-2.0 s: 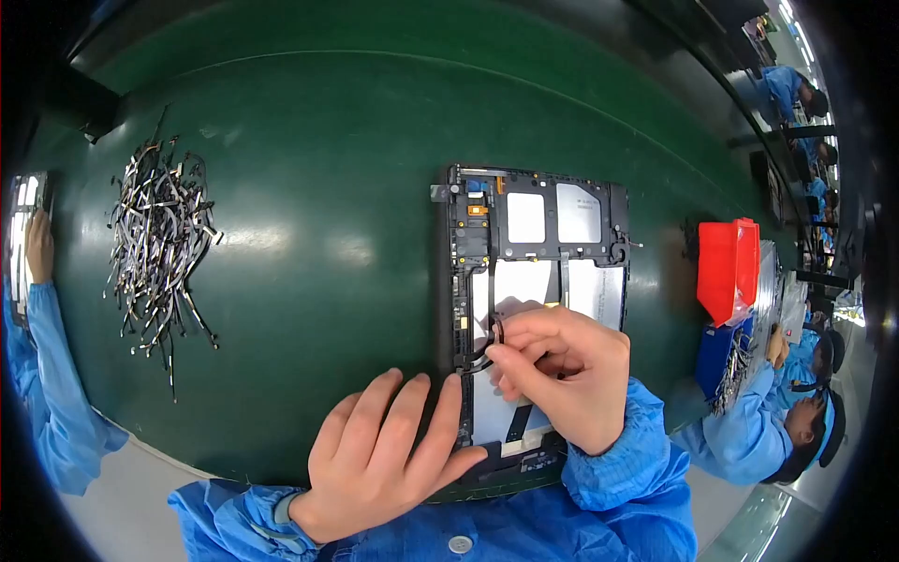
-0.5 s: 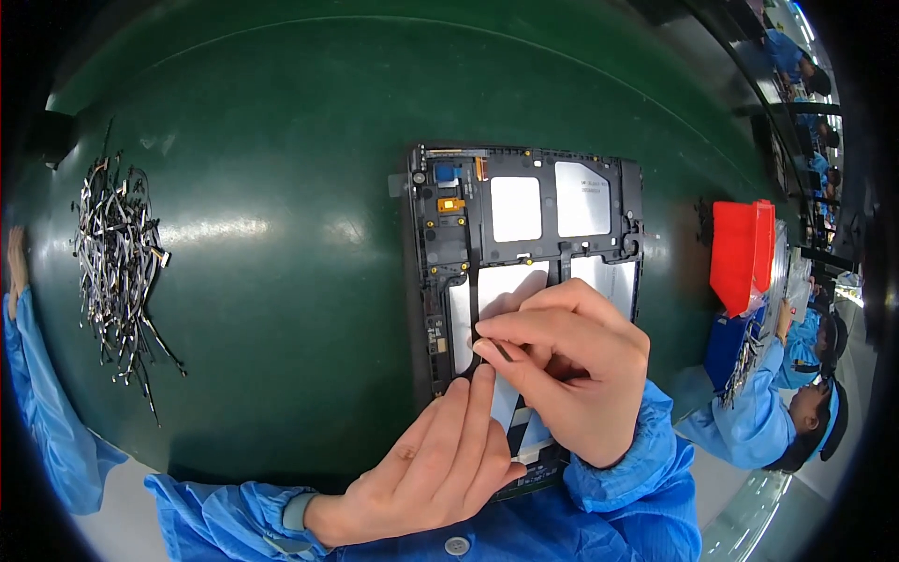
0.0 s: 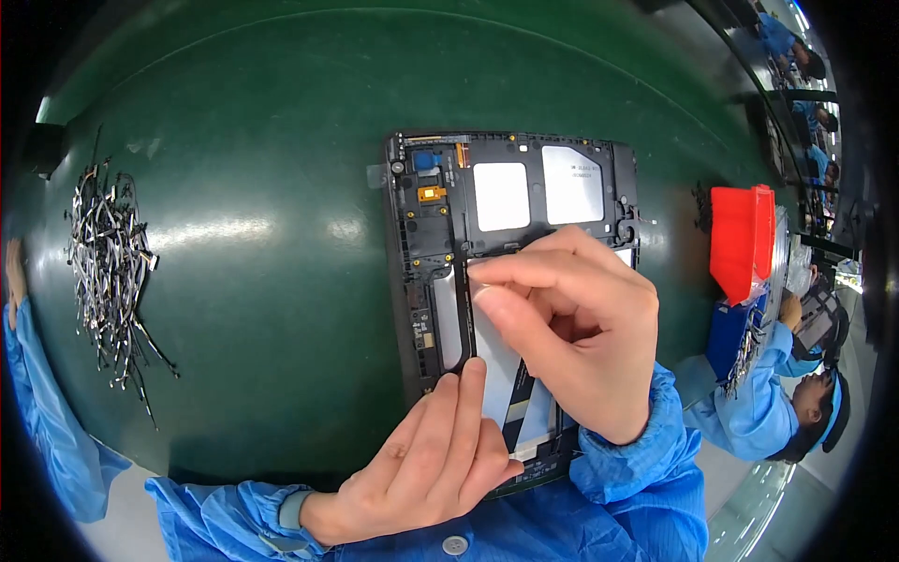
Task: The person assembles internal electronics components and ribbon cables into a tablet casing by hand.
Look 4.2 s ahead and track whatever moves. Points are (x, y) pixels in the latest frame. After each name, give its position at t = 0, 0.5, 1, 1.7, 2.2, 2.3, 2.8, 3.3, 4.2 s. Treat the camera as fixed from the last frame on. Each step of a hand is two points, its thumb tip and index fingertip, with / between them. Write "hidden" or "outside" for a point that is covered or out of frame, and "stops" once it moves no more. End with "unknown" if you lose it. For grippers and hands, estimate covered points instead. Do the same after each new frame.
open black tablet casing: (511, 295) (511, 295) (511, 295) (511, 295) (504, 330) (523, 339) outside outside outside
thin black ribbon cable: (466, 330) (469, 329) (462, 328) (464, 322) (435, 317) hidden hidden hidden hidden
left hand: (522, 459)/(454, 426) (520, 464)/(452, 434) (518, 463)/(449, 433) (517, 458)/(453, 424) (444, 463)/(408, 403) (462, 478)/(397, 381) (110, 280)/(92, 248) (129, 297)/(90, 234) (151, 313)/(98, 233)
right hand: (493, 304)/(487, 281) (474, 283)/(480, 254) (464, 280)/(473, 258) (509, 359)/(484, 307) (580, 368)/(607, 299) (592, 375)/(633, 298) outside (193, 271)/(177, 240) (310, 95)/(299, 81)

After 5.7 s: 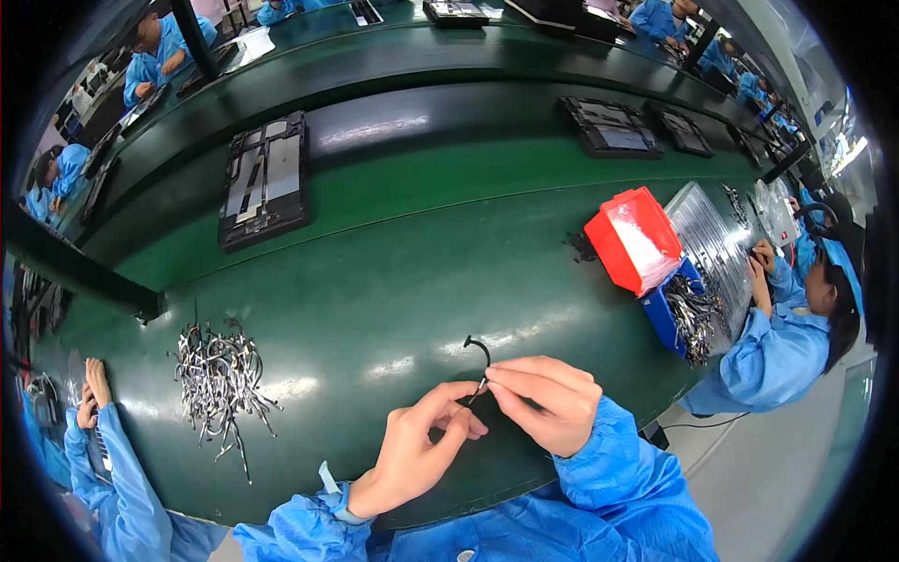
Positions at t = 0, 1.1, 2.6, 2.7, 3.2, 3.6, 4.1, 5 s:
open black tablet casing: (611, 126) (611, 126) (466, 350) (445, 357) (444, 348) (450, 344) stops
thin black ribbon cable: (486, 368) (469, 378) (426, 443) (429, 432) (416, 393) (424, 362) stops
left hand: (463, 419)/(476, 386) (458, 413)/(464, 392) (421, 489)/(425, 466) (422, 478)/(426, 458) (417, 463)/(411, 443) (405, 425)/(395, 396) (403, 428)/(406, 416) (455, 429)/(425, 411)
right hand: (499, 385)/(496, 371) (647, 193)/(651, 186) (467, 270)/(455, 246) (472, 288)/(446, 260) (425, 394)/(406, 380) (420, 377)/(413, 345) (417, 386)/(406, 350) (425, 351)/(414, 335)

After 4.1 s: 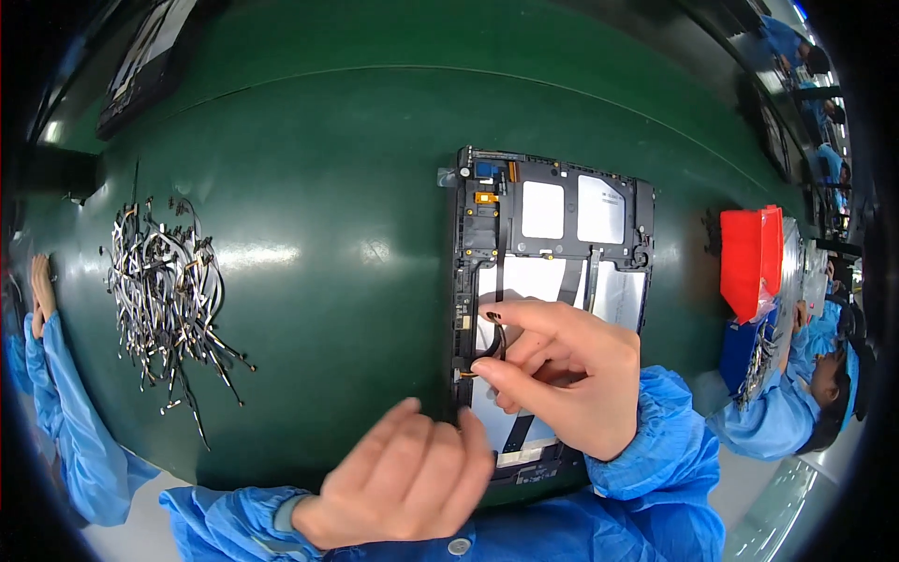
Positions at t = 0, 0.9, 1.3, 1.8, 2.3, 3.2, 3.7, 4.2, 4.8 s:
open black tablet casing: (551, 309) (551, 309) (551, 309) (551, 309) (551, 309) (464, 93) outside stops
thin black ribbon cable: (500, 344) (503, 332) (497, 334) (499, 322) (504, 327) hidden hidden hidden hidden
thin black ribbon cable: hidden hidden hidden hidden hidden hidden (225, 273) (382, 334) (392, 141)
left hand: (453, 439)/(461, 420) (521, 442)/(483, 406) (511, 448)/(472, 416) (512, 444)/(471, 413) (515, 428)/(486, 407) (209, 279)/(204, 263) (223, 270)/(208, 261) (317, 349)/(294, 303) (283, 367)/(283, 346)
right hand: (488, 376)/(486, 314) (513, 319)/(507, 291) (512, 307)/(511, 277) (518, 280)/(532, 248) (539, 317)/(523, 272) (608, 103)/(621, 51) outside (385, 368)/(379, 347) (385, 93)/(390, 109)

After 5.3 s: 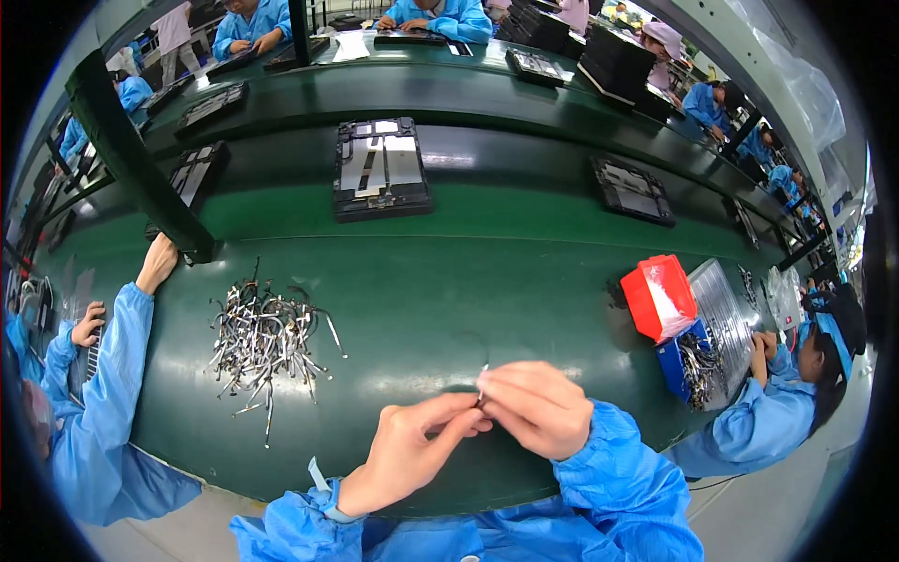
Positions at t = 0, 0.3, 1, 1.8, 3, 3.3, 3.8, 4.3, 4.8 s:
open black tablet casing: (632, 190) (632, 190) (632, 190) (632, 190) (571, 160) (506, 341) (504, 356) stops
thin black ribbon cable: (483, 377) (516, 413) (522, 408) (474, 374) (493, 403) (503, 477) (503, 481) (502, 484) (507, 438)
red plastic bin: (659, 296) (659, 296) (659, 296) (659, 296) (659, 296) (662, 295) (666, 292) (667, 280) (654, 284)
left hand: (474, 410)/(482, 395) (505, 428)/(510, 407) (511, 438)/(521, 408) (464, 400)/(477, 392) (480, 441)/(494, 428) (485, 516)/(500, 502) (478, 514)/(492, 504) (490, 515)/(503, 504) (496, 470)/(498, 444)
right hand: (488, 404)/(483, 382) (522, 413)/(521, 398) (544, 412)/(549, 397) (671, 292)/(672, 282) (634, 136)/(626, 138) (532, 256)/(518, 251) (627, 311)/(626, 284) (644, 299)/(639, 277) (525, 436)/(501, 421)

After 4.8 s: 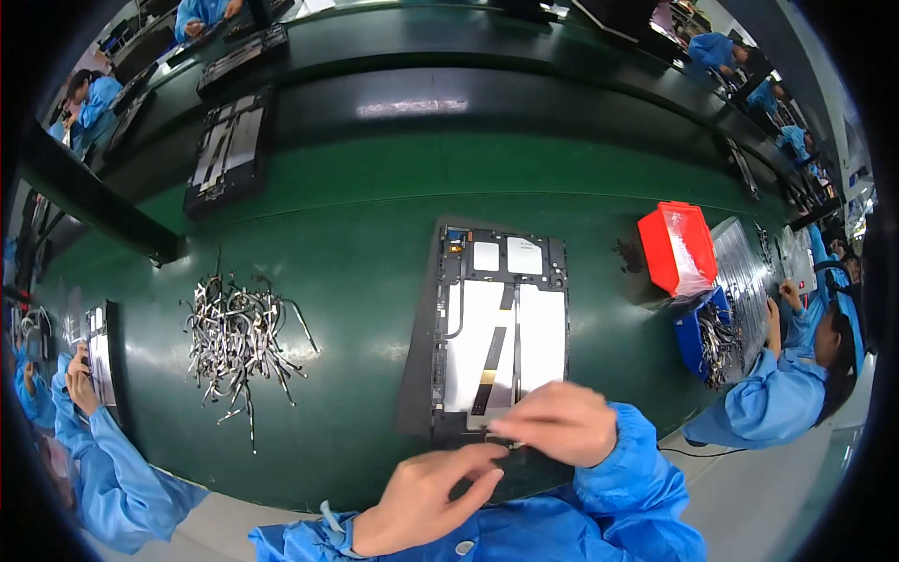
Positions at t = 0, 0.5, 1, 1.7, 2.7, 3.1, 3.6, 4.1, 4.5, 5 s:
open black tablet casing: (501, 334) (494, 351) (493, 333) (486, 325) stops
thin black ribbon cable: (503, 441) (589, 355) (457, 354) (457, 349) (459, 346) (458, 342) (456, 340) (458, 341) (453, 333) (455, 330)
left hand: (490, 475)/(493, 447) (476, 482)/(437, 423) (444, 427)/(426, 391) (432, 405)/(434, 381) (473, 405)/(463, 404) (477, 404)/(458, 409) (472, 404)/(457, 410) (491, 423)/(455, 406) (475, 392)/(472, 386) (475, 407)/(455, 411)
right hand: (523, 438)/(494, 427) (576, 369)/(580, 335) (464, 364)/(457, 331) (460, 372)/(453, 334) (474, 345)/(459, 329) (479, 343)/(458, 326) (466, 326)/(460, 314) (469, 334)/(463, 319) (465, 328)/(457, 312) (470, 315)/(467, 297)

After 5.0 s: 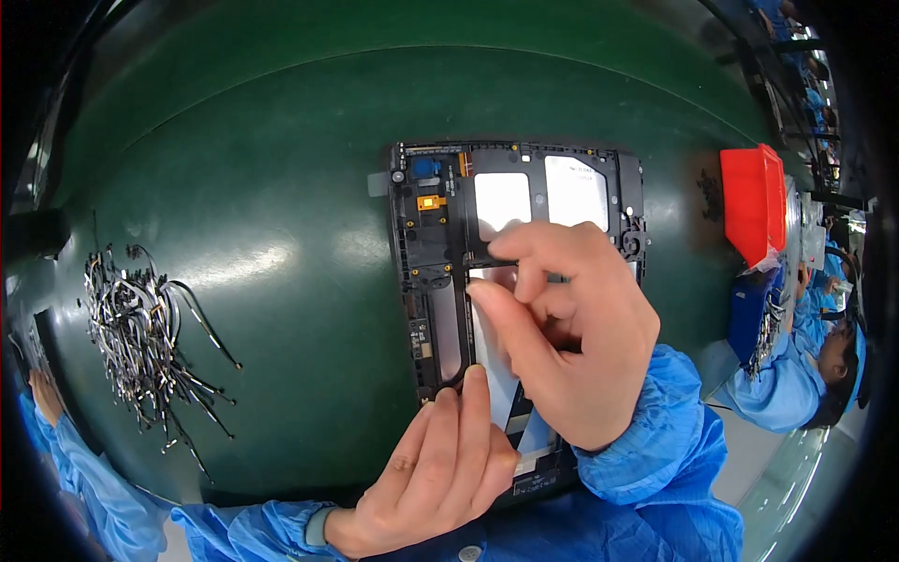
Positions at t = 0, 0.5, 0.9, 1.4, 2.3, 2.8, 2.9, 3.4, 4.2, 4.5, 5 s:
open black tablet casing: (515, 309) (515, 309) (521, 322) (482, 100) outside stops
thin black ribbon cable: (468, 334) (458, 336) (442, 334) hidden hidden hidden hidden hidden hidden hidden hidden
thin black ribbon cable: hidden hidden hidden hidden (307, 332) (322, 370) (324, 370) (465, 504) (599, 515) (630, 484) (415, 306)
left hand: (494, 438)/(462, 439) (492, 435)/(464, 414) (478, 465)/(419, 396) (325, 375)/(270, 333) (251, 366)/(213, 317) (236, 379)/(214, 350) (243, 385)/(221, 358) (390, 511)/(412, 465) (556, 532)/(576, 505) (577, 518)/(612, 490) (406, 333)/(416, 288)
right hand: (493, 294)/(491, 260) (532, 324)/(511, 280) (625, 349)/(645, 276) (610, 112)/(621, 55) (338, 337)/(280, 301) (332, 326)/(291, 306) (330, 322)/(293, 303) (478, 475)/(470, 485) (615, 527)/(638, 530) (633, 512)/(661, 512) (774, 201)/(775, 195)

